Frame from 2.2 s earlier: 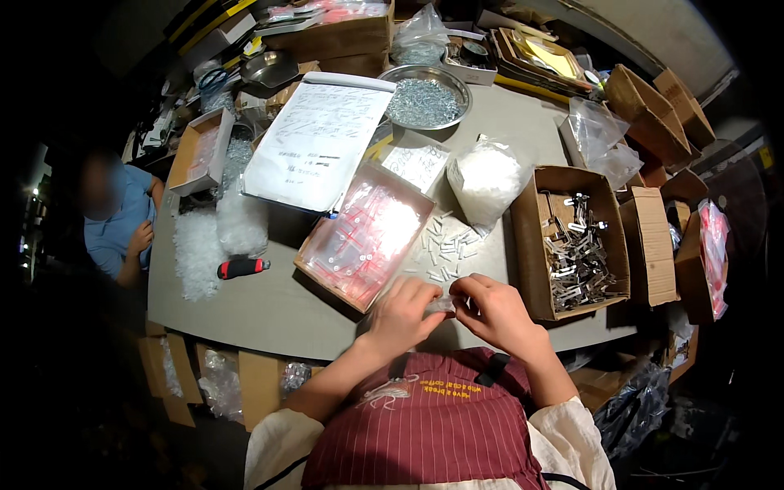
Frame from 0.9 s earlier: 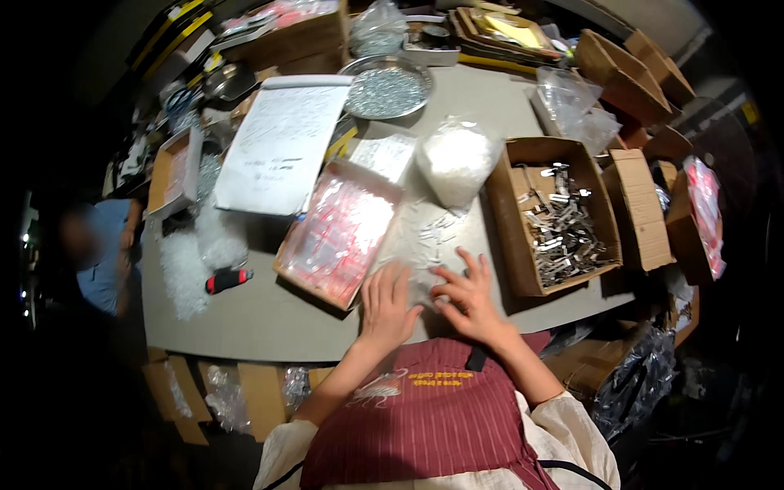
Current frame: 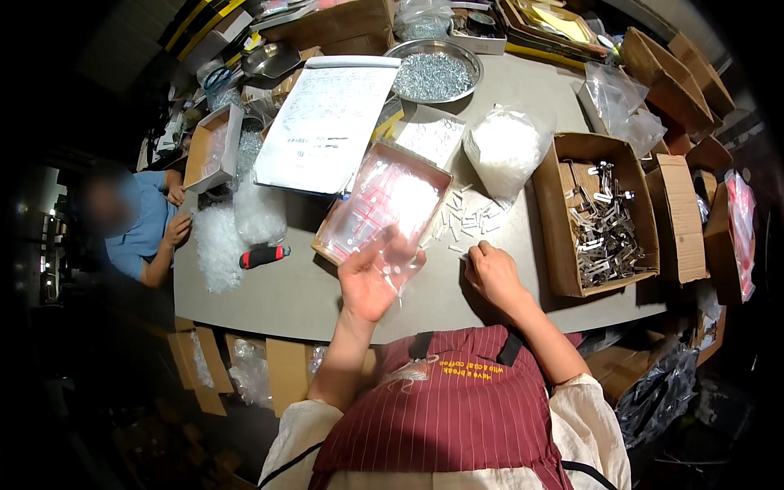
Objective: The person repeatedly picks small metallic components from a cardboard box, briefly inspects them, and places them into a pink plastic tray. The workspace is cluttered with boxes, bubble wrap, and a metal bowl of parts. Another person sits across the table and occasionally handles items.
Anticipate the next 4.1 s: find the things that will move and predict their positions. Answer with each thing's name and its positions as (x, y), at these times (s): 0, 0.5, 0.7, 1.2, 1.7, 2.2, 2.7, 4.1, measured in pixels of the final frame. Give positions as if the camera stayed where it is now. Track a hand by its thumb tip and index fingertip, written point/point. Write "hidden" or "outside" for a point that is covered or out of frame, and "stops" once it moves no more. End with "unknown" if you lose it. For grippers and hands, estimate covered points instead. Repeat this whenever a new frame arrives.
small clear zip bag: (397, 266) (441, 288) (366, 284) (382, 299) (446, 291) (440, 291) (441, 283) (449, 275)
small metal brackets: hidden hidden hidden hidden hidden (576, 187) (618, 185) (451, 282)
left hand: (375, 243)/(394, 231) (458, 290)/(452, 275) (375, 283)/(371, 269) (402, 302)/(393, 283) (449, 293)/(450, 278) (458, 293)/(447, 284) (458, 285)/(447, 276) (434, 271)/(431, 265)
right hand: (475, 266)/(476, 259) (466, 285)/(461, 274) (455, 296)/(445, 279) (442, 288)/(434, 273) (473, 325)/(449, 303) (577, 193)/(585, 188) (622, 184)/(627, 185) (464, 276)/(468, 263)

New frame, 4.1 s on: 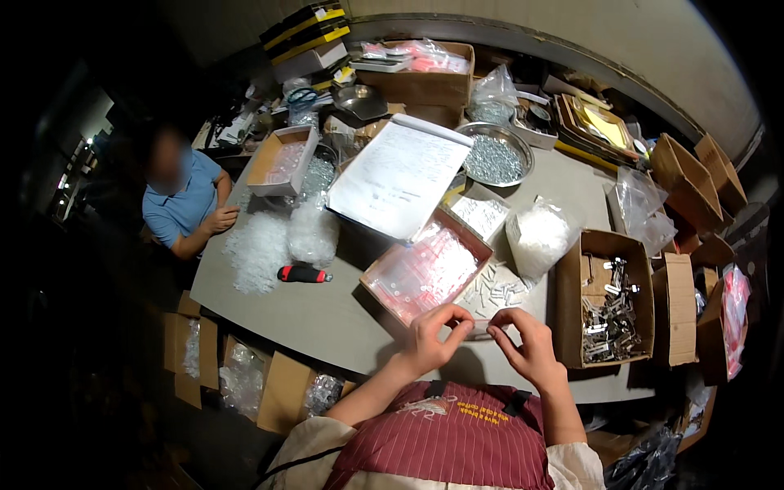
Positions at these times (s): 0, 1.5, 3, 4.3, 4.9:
small clear zip bag: hidden (460, 254) (469, 351) (476, 346) (472, 339)
left hand: (468, 324)/(466, 319) (313, 377)/(307, 384) (480, 353)/(466, 350) (484, 349)/(482, 341) (481, 341)/(480, 334)
right hand: (492, 332)/(498, 323) (471, 257)/(475, 251) (513, 324)/(520, 323) (592, 276)/(598, 273) (583, 263)/(584, 258)

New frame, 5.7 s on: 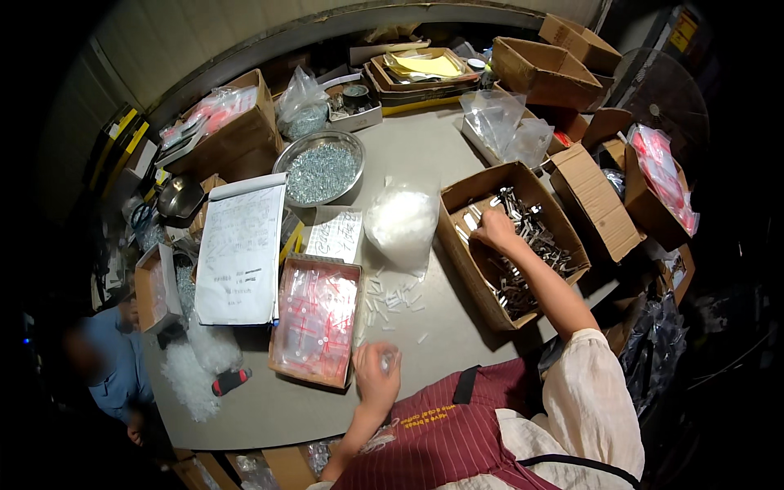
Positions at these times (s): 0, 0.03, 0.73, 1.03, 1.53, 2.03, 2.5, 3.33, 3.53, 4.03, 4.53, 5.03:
small clear zip bag: (387, 361) (387, 362) (389, 361) (393, 357) (408, 349) (397, 361) (393, 359) (328, 405) (324, 405) (303, 445) hidden hidden
small clear zip bag: hidden hidden hidden hidden hidden hidden hidden hidden hidden hidden (329, 294) (353, 383)
small metal brackets: (475, 216) (476, 213) (478, 214) (486, 219) (429, 340) (397, 360) (402, 356) (338, 417) (327, 427) (305, 445) hidden hidden
left hand: (399, 355)/(391, 351) (398, 355)/(390, 351) (398, 355)/(391, 351) (405, 352)/(399, 346) (417, 343)/(409, 335) (425, 358)/(413, 345) (378, 348)/(378, 342) (311, 404)/(312, 400) (299, 405)/(306, 400) (276, 423)/(284, 423) (299, 457)/(300, 458) (344, 388)/(340, 376)
right hand: (481, 231)/(488, 229) (481, 231)/(487, 230) (481, 224)/(490, 219) (484, 219)/(490, 222) (452, 342)/(452, 332) (431, 361)/(406, 350) (414, 343)/(407, 331) (346, 394)/(338, 389) (341, 400)/(333, 394) (327, 331)/(326, 324) (347, 296)/(335, 289) (388, 368)/(364, 358)

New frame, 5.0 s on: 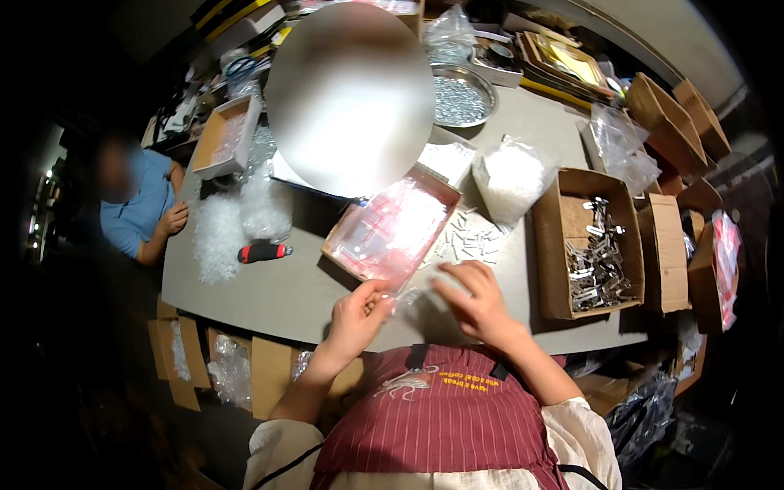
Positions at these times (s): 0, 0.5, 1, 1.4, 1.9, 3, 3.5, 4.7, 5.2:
small clear zip bag: (405, 300) (401, 311) (426, 307) (454, 306) (445, 302) (443, 281) hidden hidden hidden
white plastic wall plugs: hidden (491, 259) (481, 280) (467, 304) hidden hidden hidden hidden hidden
left hand: (392, 303)/(393, 289) (382, 320)/(396, 313) (425, 307)/(421, 303) (452, 314)/(450, 294) (452, 309)/(453, 281) (450, 291)/(443, 279) (456, 324)/(454, 316) (445, 321)/(444, 315) (456, 314)/(456, 307)
right hand: (448, 300)/(436, 278) (494, 267)/(499, 260) (483, 286)/(487, 279) (475, 309)/(477, 296) (476, 332)/(455, 304) (485, 306)/(467, 268) (553, 264)/(554, 231) (581, 217)/(583, 208) (574, 218)/(579, 214)

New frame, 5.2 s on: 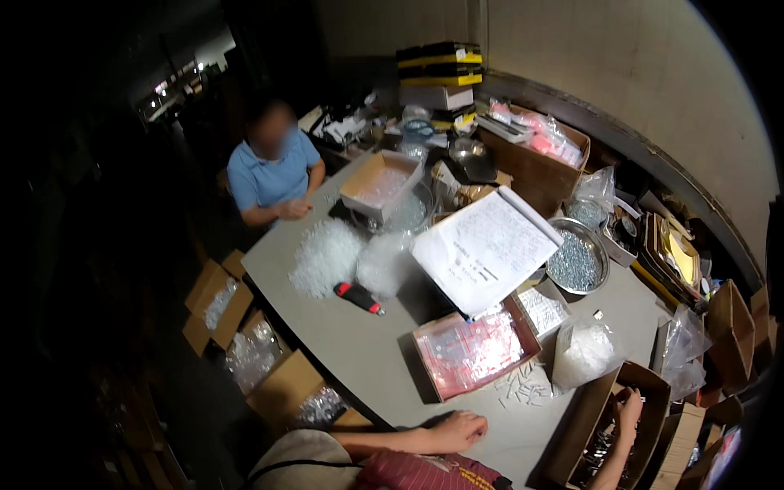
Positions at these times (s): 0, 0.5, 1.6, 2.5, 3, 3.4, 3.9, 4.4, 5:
small metal brackets: hidden hidden hidden (625, 387) (620, 395) (589, 408) (525, 426) (496, 440) (499, 433)
left hand: (478, 436)/(481, 431) (475, 433)/(479, 429) (474, 429)/(478, 425) (464, 431)/(465, 427) (466, 431)/(471, 427) (476, 431)/(478, 428) (501, 443)/(505, 432) (499, 447)/(500, 436) (492, 430)/(499, 421)
right hand: (615, 401)/(622, 398) (620, 409)/(629, 393) (641, 380)/(643, 382) (630, 395)/(635, 384) (626, 397)/(631, 390) (629, 398)/(637, 397) (527, 441)/(531, 434) (509, 456)/(505, 434) (507, 442)/(514, 439)

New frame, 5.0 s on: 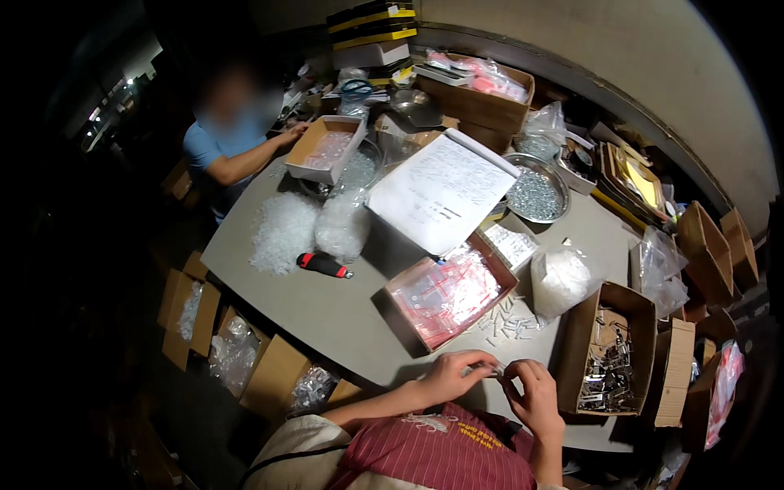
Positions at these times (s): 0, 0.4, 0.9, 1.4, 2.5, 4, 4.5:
small clear zip bag: (492, 371) (494, 372) (484, 374) (480, 371) (364, 376) hidden hidden
small metal brackets: (496, 374) (491, 380) (484, 379) (478, 378) (366, 382) hidden hidden
left hand: (488, 372)/(493, 362) (488, 364)/(489, 359) (485, 368)/(484, 364) (478, 358)/(474, 354) (373, 356)/(371, 360) (446, 361)/(443, 359) (459, 369)/(452, 360)
right hand: (506, 381)/(512, 376) (507, 378)/(517, 366) (493, 373)/(498, 369) (498, 384)/(504, 382) (484, 329)/(479, 330) (455, 368)/(455, 343) (482, 379)/(481, 357)

